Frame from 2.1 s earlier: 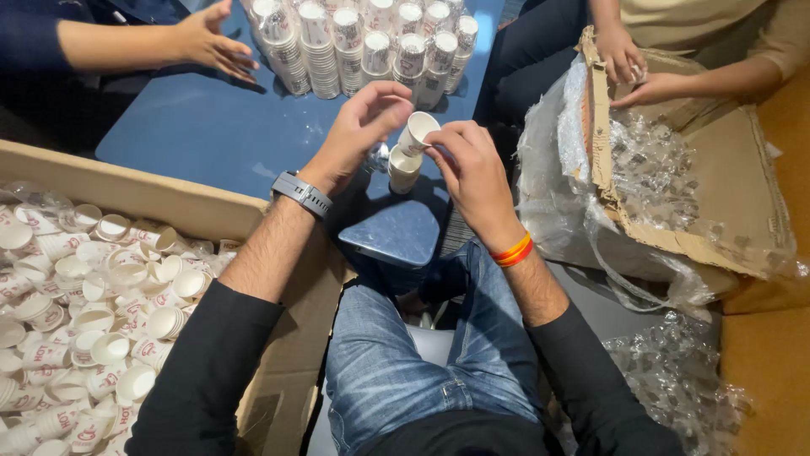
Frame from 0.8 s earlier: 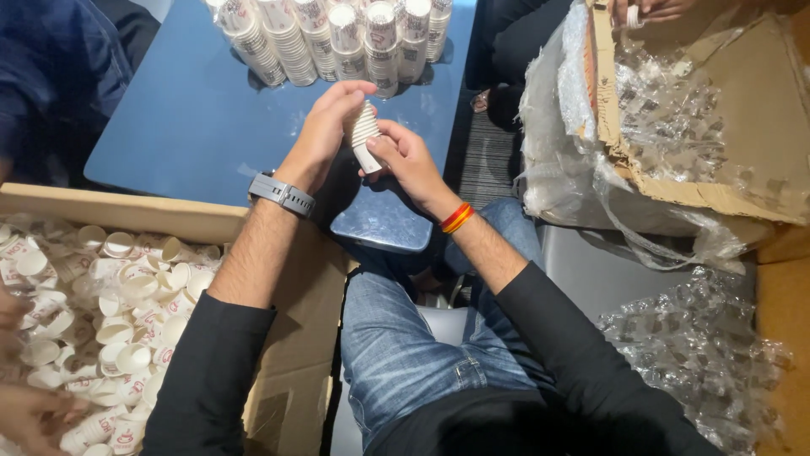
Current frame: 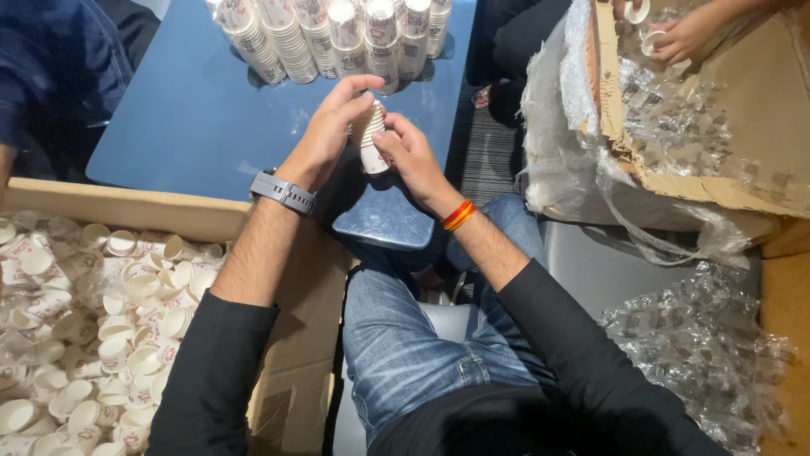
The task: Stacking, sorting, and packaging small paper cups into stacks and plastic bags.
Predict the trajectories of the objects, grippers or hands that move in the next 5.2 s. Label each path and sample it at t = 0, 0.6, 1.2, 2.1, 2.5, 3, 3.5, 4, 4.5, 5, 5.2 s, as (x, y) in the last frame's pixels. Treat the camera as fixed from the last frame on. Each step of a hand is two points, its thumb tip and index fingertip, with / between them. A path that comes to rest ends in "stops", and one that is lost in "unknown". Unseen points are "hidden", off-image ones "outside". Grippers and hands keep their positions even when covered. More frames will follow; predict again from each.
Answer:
tall stack of white paper cups: (371, 138) (377, 139) (380, 138) (375, 142) (367, 151) (370, 156) (365, 156) (359, 154) (348, 152) stops
short stack of white paper cups: hidden hidden hidden hidden hidden hidden hidden (339, 152) (303, 71) (330, 87) (337, 96)
left hand: (368, 95)/(382, 84) (376, 99)/(389, 86) (376, 99)/(388, 82) (376, 95)/(382, 77) (311, 94)/(308, 80) (216, 347)/(214, 321) (136, 306)/(126, 298) (360, 181)/(354, 154) (303, 78)/(314, 80) (331, 89)/(297, 54) (354, 98)/(316, 63)
right hand: (378, 132)/(367, 122) (382, 128)/(372, 123) (385, 122)/(372, 122) (360, 166)/(371, 124) (344, 176)/(365, 123) (348, 179)/(371, 127) (344, 184)/(366, 118) (359, 199)/(363, 125) (407, 114)/(425, 91) (351, 176)/(360, 69) (354, 155)/(361, 38)

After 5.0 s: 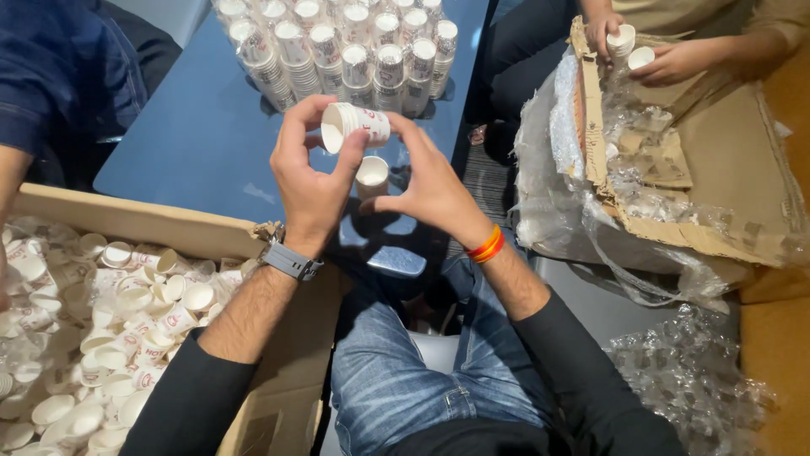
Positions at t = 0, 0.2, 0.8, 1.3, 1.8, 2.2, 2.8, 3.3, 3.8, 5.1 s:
short stack of white paper cups: (354, 127) (360, 135) (334, 131) (349, 133) (363, 145) (347, 130) (371, 167) hidden hidden hidden
left hand: (356, 129)/(327, 97) (375, 137)/(343, 106) (351, 129)/(325, 97) (365, 133)/(342, 102) (381, 146)/(357, 110) (371, 137)/(356, 109) (390, 170)/(371, 142) (187, 334)/(166, 332) (187, 400)/(171, 386) (305, 132)/(311, 123)
right hand: (365, 206)/(382, 113) (371, 188)/(386, 88) (364, 180)/(371, 150) (373, 172)/(373, 113) (372, 197)/(392, 110) (379, 176)/(392, 116) (361, 219)/(384, 148) (354, 213)/(372, 163) (356, 214)/(371, 170) (375, 157)/(386, 135)

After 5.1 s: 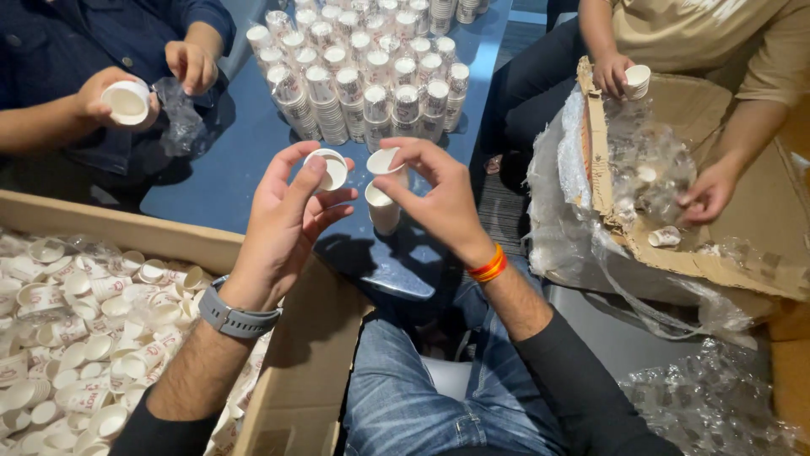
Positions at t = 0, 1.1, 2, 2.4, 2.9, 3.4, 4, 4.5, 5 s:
white paper cup: hidden hidden (158, 265) (377, 186) (363, 182) (341, 157) hidden hidden hidden
white paper cup: hidden hidden hidden hidden (400, 142) (379, 182) hidden hidden hidden
left hand: (316, 162)/(322, 154) (169, 261)/(144, 271) (177, 282)/(178, 242) (368, 171)/(382, 157) (382, 185)/(361, 143) (351, 167)/(335, 164) (333, 201)/(314, 185) (129, 343)/(115, 357) (90, 348)/(49, 339)
right hand: (380, 184)/(390, 165) (363, 238)/(375, 197) (370, 238)/(411, 176) (389, 218)/(409, 169) (391, 161)/(401, 113) (370, 202)/(385, 136) (371, 244)/(399, 181) (373, 240)/(396, 190) (374, 238)/(394, 190)

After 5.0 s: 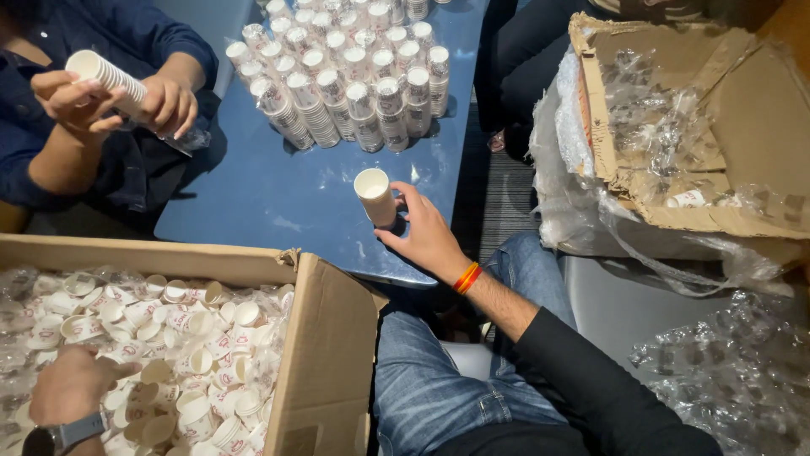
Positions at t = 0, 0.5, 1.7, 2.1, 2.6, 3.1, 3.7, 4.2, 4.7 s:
clear plastic bag: hidden hidden hidden hidden hidden hidden hidden (256, 318) (158, 314)
left hand: (137, 366)/(101, 362) (228, 264)/(194, 222) (503, 344)/(487, 334) (508, 352)/(483, 346) (494, 351)/(470, 345) (499, 354)/(475, 343) (136, 268)/(126, 285) (242, 304)/(238, 296) (152, 322)/(148, 298)
right hand: (376, 235)/(389, 185) (374, 234)/(387, 186) (377, 234)/(388, 185) (436, 262)/(456, 207) (788, 423)/outside (657, 354)/(673, 323) (571, 374)/(568, 355) unknown

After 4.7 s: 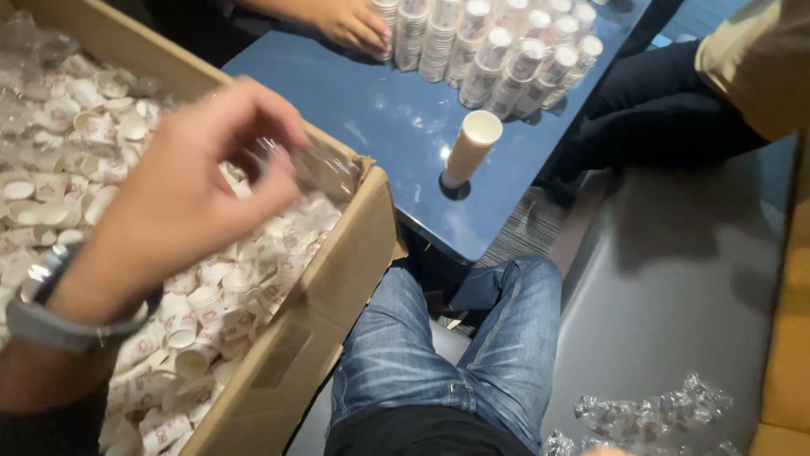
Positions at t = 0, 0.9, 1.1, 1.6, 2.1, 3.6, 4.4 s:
tall stack of white paper cups: (470, 149) (470, 149) (470, 149) (470, 149) (470, 149) (759, 303) (729, 340)
clear plastic bag: (304, 165) (551, 329) (553, 330) (545, 333) (542, 332) (569, 298) (570, 300)
left hand: (295, 169)/(302, 143) (567, 336)/(572, 299) (557, 388)/(598, 303) (531, 371)/(574, 325) (531, 358)/(557, 327) (579, 340)/(580, 292) (578, 339)/(599, 272)

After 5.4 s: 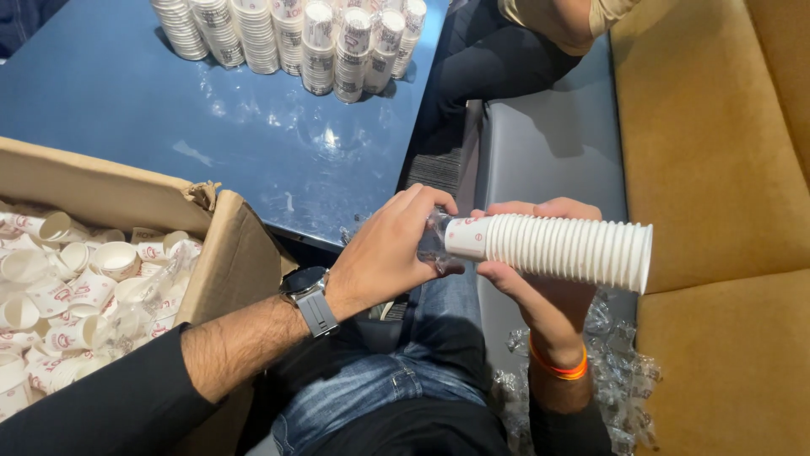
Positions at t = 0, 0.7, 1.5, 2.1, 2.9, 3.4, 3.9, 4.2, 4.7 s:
tall stack of white paper cups: (551, 247) (685, 313) (692, 361) (606, 350) (612, 290) (591, 261) (543, 235) (522, 223) (528, 230)
clear plastic bag: (433, 243) (458, 321) (459, 276) (457, 256) (455, 240) (445, 216) (433, 228) (430, 241) (410, 269)
left hand: (453, 270)/(450, 210) (506, 308)/(493, 271) (490, 280)/(486, 246) (469, 277)/(474, 224) (448, 267)/(440, 257) (446, 257)/(442, 244) (455, 257)/(446, 244) (457, 265)/(449, 252) (435, 232)/(441, 225)
right hand: (479, 259)/(540, 207) (587, 294)/(671, 259) (575, 372)/(670, 302) (499, 326)/(583, 280) (513, 282)/(593, 238) (511, 256)/(580, 218) (485, 240)/(532, 207) (483, 240)/(497, 200) (479, 257)/(500, 208)

